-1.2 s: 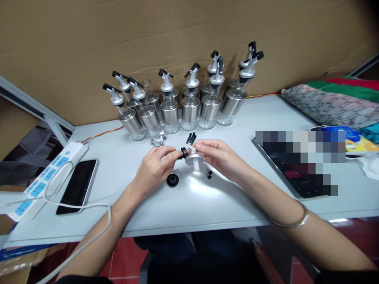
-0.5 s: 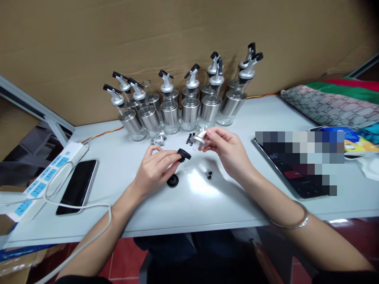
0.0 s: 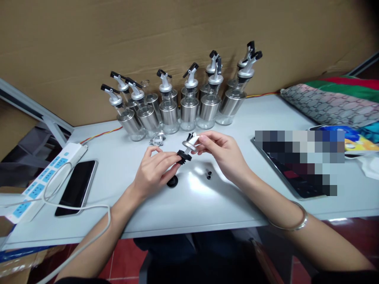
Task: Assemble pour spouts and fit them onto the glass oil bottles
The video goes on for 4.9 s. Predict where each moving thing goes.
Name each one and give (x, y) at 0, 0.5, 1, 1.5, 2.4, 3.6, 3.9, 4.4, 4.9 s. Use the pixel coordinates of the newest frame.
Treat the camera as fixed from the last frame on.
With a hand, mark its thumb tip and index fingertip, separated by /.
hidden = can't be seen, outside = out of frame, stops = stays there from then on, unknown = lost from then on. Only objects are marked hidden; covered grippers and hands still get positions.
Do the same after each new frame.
silver pour spout: (190, 144) (186, 152) (186, 154) (186, 155) (182, 155) (178, 156) (177, 157) (178, 161) (181, 165)
black ribbed stopper: (184, 157) (183, 161) (184, 166) (183, 166) (180, 163) (179, 161) (178, 162) (179, 167) (181, 170)
left hand: (177, 163)/(181, 161) (179, 165)/(181, 151) (181, 169)/(189, 155) (178, 168)/(187, 157) (176, 165)/(187, 151) (177, 167)/(170, 171) (176, 168)/(169, 170) (177, 173)/(173, 174) (177, 177)/(169, 178)
right hand: (197, 136)/(193, 141) (191, 143)/(190, 148) (188, 147)/(189, 154) (187, 148)/(189, 156) (185, 156)/(184, 155) (184, 169)/(179, 156) (183, 169)/(179, 159) (185, 173)/(179, 164) (187, 178)/(185, 170)

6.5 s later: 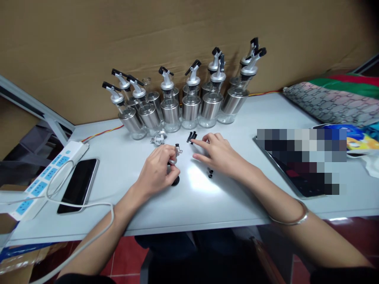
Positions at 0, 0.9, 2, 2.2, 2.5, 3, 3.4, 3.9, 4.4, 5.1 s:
silver pour spout: (176, 154) (176, 160) (177, 163) (178, 163) (179, 161) (194, 149) (189, 156) (185, 155) stops
black ribbed stopper: (177, 162) (172, 166) (173, 173) (174, 172) (176, 170) (191, 158) (187, 165) (182, 164) stops
black spout lever: (194, 137) (194, 155) (186, 153) (185, 153) (185, 151) (204, 140) (192, 147) (184, 145) (190, 141) (188, 144)
left hand: (170, 164)/(175, 162) (171, 170)/(179, 156) (175, 171)/(183, 145) (176, 170)/(184, 146) (178, 168)/(184, 144) (192, 158)/(193, 133) (189, 164)/(191, 139) (185, 162)/(187, 138) (186, 162)/(188, 137) (186, 162)/(188, 135)
right hand: (194, 155)/(192, 141) (202, 155)/(201, 156) (190, 159)/(195, 162) (189, 161)/(195, 163) (190, 158)/(195, 162) (202, 147)/(210, 148) (196, 155)/(207, 159) (192, 154)/(188, 142) (198, 146)/(192, 142) (194, 148)/(191, 146)

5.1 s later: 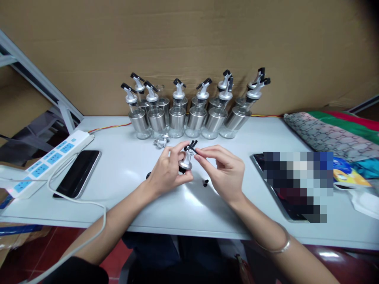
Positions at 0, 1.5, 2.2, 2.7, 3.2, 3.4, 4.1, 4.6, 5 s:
silver pour spout: (186, 161) (191, 169) (190, 170) (189, 167) (188, 167) (188, 164) (238, 70) (265, 43) outside
black ribbed stopper: (182, 170) (186, 177) (184, 177) (183, 175) (183, 174) (183, 173) hidden hidden hidden
black spout lever: (193, 150) (200, 162) (197, 161) (197, 157) (194, 157) (193, 154) (235, 69) (260, 39) outside
left hand: (185, 167)/(192, 142) (190, 178)/(198, 151) (191, 179)/(199, 153) (189, 175)/(195, 143) (184, 175)/(192, 151) (184, 171)/(194, 149) (191, 166)/(198, 161) (187, 166)/(194, 168) (187, 165)/(193, 168)
right hand: (195, 156)/(193, 153) (200, 164)/(191, 164) (197, 168)/(187, 166) (192, 166)/(189, 170) (195, 165)/(186, 167) (195, 161)/(186, 164) (224, 69)/(229, 83) (201, 86)/(201, 85) (207, 93)/(201, 89)

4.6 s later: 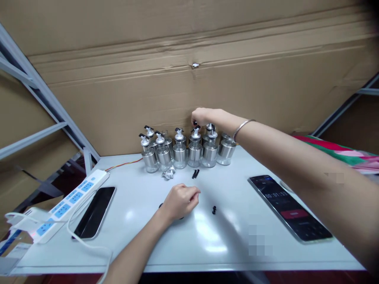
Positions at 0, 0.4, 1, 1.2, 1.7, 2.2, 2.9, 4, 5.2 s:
silver pour spout: (225, 113) (236, 100) (256, 77) (239, 125) (209, 151) (200, 141) (205, 140) (188, 137) (197, 149)
black ribbed stopper: hidden hidden hidden hidden hidden (198, 146) (202, 145) (188, 144) (197, 157)
black spout lever: (222, 111) (232, 97) (249, 74) (234, 121) (208, 150) (208, 133) (212, 134) (189, 129) (199, 140)
glass oil bottle with steel sleeve: hidden hidden (206, 101) (206, 151) (198, 184) (200, 187) (201, 186) (191, 179) (196, 188)
left hand: (194, 194)/(200, 196) (194, 193)/(200, 195) (188, 183)/(177, 164) (196, 188)/(177, 164) (215, 211)/(201, 187) (216, 213)/(201, 195) (215, 211)/(201, 192) (205, 201)/(192, 181) (208, 204)/(197, 187)
right hand: (195, 129)/(195, 128) (200, 133)/(195, 130) (223, 80)/(225, 79) (213, 120)/(216, 122) (190, 150)/(195, 151) (201, 132)/(204, 136) (205, 133)/(205, 134) (182, 166)/(189, 137) (189, 160)/(203, 152)

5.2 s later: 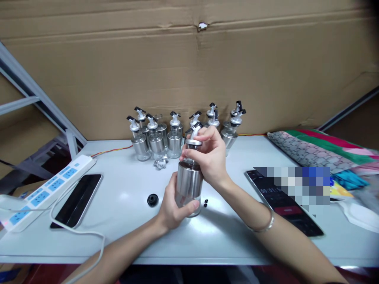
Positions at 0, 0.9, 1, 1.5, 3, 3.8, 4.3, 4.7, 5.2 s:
silver pour spout: (194, 137) (219, 122) (216, 125) (203, 129) (195, 110) stops
black spout lever: (197, 126) (232, 116) (228, 120) (210, 127) (196, 104) stops
glass oil bottle with steel sleeve: (189, 182) (199, 140) (203, 136) (195, 139) hidden hidden hidden hidden hidden
black ribbed stopper: (168, 202) (168, 202) (168, 202) (168, 202) (168, 202) (168, 202) (168, 202) (168, 188) (167, 175)
black ribbed stopper: (152, 200) (152, 200) (152, 200) (152, 200) (152, 200) (152, 200) (152, 200) (152, 201) (163, 199)
left hand: (201, 201)/(190, 180) (200, 196)/(199, 171) stops
right hand: (183, 150)/(201, 141) (208, 128)/(212, 134) (205, 130)/(208, 137) (197, 135)/(198, 143) (204, 135)/(214, 121) (247, 117)/(225, 125) (202, 133)/(200, 127) (156, 207)/(148, 205) (169, 197)/(164, 199)

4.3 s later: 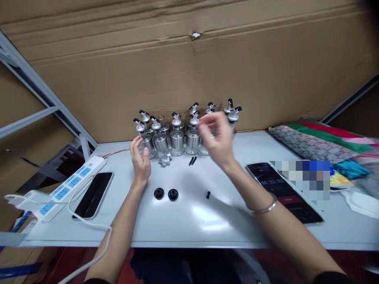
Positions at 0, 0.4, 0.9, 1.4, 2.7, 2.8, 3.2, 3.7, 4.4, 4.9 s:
black ribbed stopper: (173, 194) (172, 183) (172, 172) (172, 162) (179, 163) stops
black ribbed stopper: (159, 193) (159, 194) (168, 192) hidden (171, 161) stops
silver pour spout: (167, 159) (167, 159) (169, 163) (167, 175) (184, 169) (187, 170) (193, 167) (194, 173) (193, 178) (190, 177)
silver pour spout: (163, 162) (163, 162) (165, 167) (173, 184) (173, 192) (173, 192) hidden hidden hidden hidden
small black spout cap: (208, 192) (208, 192) (208, 192) (208, 192) (208, 192) (208, 192) (208, 192) (208, 192) (207, 192) (199, 164)
left hand: (145, 148)/(142, 139) (154, 150)/(155, 146) (170, 168)/(172, 160) (169, 182)/(171, 181) (179, 163)/(179, 166) (184, 167)/(182, 162) (195, 180)/(196, 171) (199, 188)/(200, 178) (197, 189)/(197, 179) (194, 185)/(195, 177)
right hand: (200, 130)/(198, 125) (163, 199)/(155, 198) (174, 190)/(169, 193) (174, 162)/(169, 161) (188, 169)/(184, 169) (189, 167)/(187, 168) (192, 163)/(193, 167) (193, 168)/(196, 173) (206, 196)/(204, 195) (197, 167)/(199, 166)

